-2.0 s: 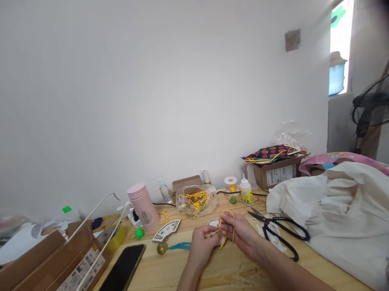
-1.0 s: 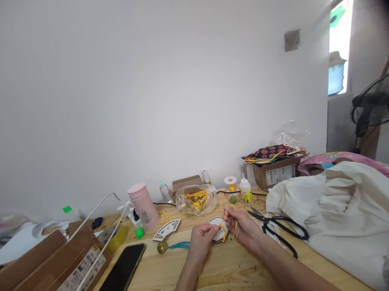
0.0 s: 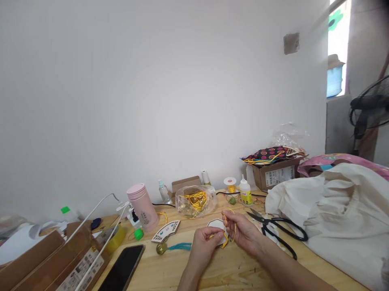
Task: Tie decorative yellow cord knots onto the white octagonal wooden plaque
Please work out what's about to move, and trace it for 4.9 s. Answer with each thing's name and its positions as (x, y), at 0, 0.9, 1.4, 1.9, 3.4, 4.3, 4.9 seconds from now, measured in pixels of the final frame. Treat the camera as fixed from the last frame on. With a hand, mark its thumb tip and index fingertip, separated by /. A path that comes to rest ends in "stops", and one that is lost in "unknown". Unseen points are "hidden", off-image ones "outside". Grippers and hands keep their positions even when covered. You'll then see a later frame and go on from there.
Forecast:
yellow cord: (226, 232) (217, 238) (218, 234) (219, 235) (219, 234) (219, 233) (217, 231)
left hand: (224, 233)/(226, 233) (217, 228)/(219, 228) (217, 227)/(218, 227) (219, 228)/(219, 230) stops
right hand: (224, 210)/(226, 214) (215, 229)/(209, 224) (219, 225)/(217, 228) (219, 224)/(217, 231) (218, 223)/(219, 230) (222, 221)/(215, 227) (220, 229)/(215, 228)

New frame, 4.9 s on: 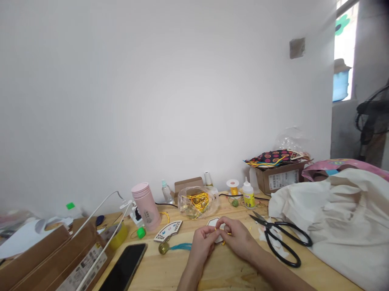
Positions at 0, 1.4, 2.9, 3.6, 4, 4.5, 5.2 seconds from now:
left hand: (221, 230)/(222, 233) (217, 228)/(217, 230) (219, 231)/(218, 228) (218, 230)/(216, 225) (216, 228)/(214, 222) (216, 227)/(214, 218) (214, 225)/(212, 218)
right hand: (222, 231)/(217, 230) (223, 230)/(220, 234) (219, 230)/(222, 237) stops

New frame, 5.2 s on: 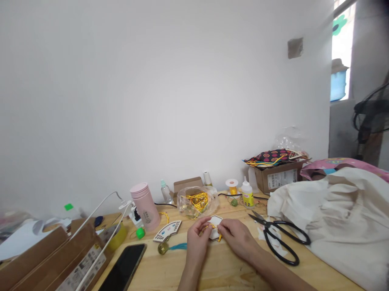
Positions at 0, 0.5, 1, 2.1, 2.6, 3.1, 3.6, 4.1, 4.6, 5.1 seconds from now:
left hand: (213, 225)/(212, 217) (214, 225)/(213, 218) (215, 225)/(213, 218) (218, 228)/(215, 221) (220, 230)/(218, 227) (214, 226)/(212, 221) (214, 226)/(214, 222) (211, 225)/(212, 221) (218, 228)/(218, 225) (219, 228)/(217, 228)
right hand: (220, 226)/(223, 236) (220, 224)/(218, 225) (222, 227)/(218, 226) (222, 228)/(221, 231) (220, 232)/(222, 234) (249, 195)/(249, 194) (217, 232)/(216, 229) (221, 228)/(217, 230) (218, 228)/(216, 231) (218, 229)/(216, 231)

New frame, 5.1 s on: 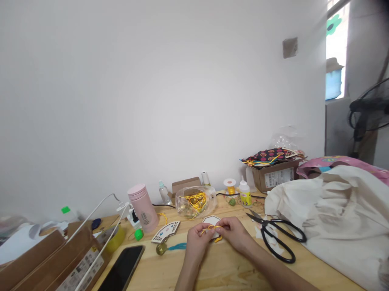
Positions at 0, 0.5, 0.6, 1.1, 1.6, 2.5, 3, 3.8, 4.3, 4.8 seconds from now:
left hand: (216, 228)/(215, 228) (216, 228)/(215, 229) (215, 227)/(214, 228) (217, 228)/(217, 226) (217, 229)/(218, 226) (222, 233)/(224, 230) (222, 232)/(226, 231) (222, 233)/(224, 240) (217, 229)/(216, 234) (218, 230)/(218, 228)
right hand: (216, 229)/(214, 231) (217, 221)/(216, 228) (218, 218)/(218, 225) (225, 209)/(225, 215) (223, 210)/(224, 215) (222, 210)/(223, 217) (222, 211)/(224, 220) (223, 211)/(224, 220) (223, 210)/(225, 221) (226, 210)/(230, 219)

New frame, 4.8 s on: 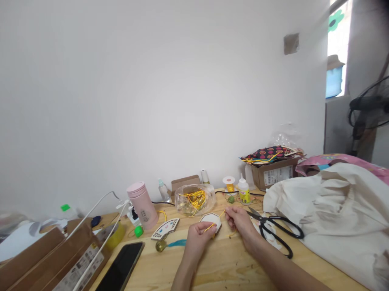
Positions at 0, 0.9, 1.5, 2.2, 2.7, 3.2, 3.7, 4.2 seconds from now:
yellow cord: (213, 226) (213, 226) (216, 224) (225, 219) (223, 220) (222, 220) (222, 219) (222, 217)
left hand: (217, 227)/(217, 225) (214, 224)/(214, 226) (212, 220)/(214, 228) (221, 213)/(221, 216) stops
right hand: (225, 207)/(229, 216) (214, 229)/(211, 222) (215, 224)/(213, 221) (223, 215)/(222, 213) (221, 215)/(218, 215) (220, 214)/(216, 214) (221, 212)/(221, 213) (221, 210)/(221, 211)

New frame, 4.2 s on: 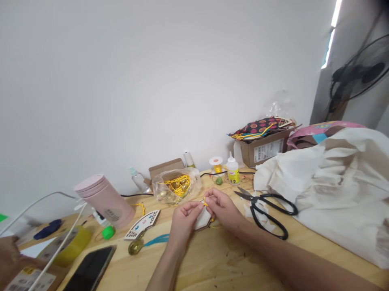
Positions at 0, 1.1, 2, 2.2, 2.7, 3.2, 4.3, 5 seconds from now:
right hand: (206, 198)/(206, 200) (207, 197)/(210, 200) (209, 196)/(209, 202) (209, 196)/(208, 202) (207, 199)/(206, 203) (209, 198)/(208, 202) (208, 201)/(208, 205) (205, 201)/(206, 207)

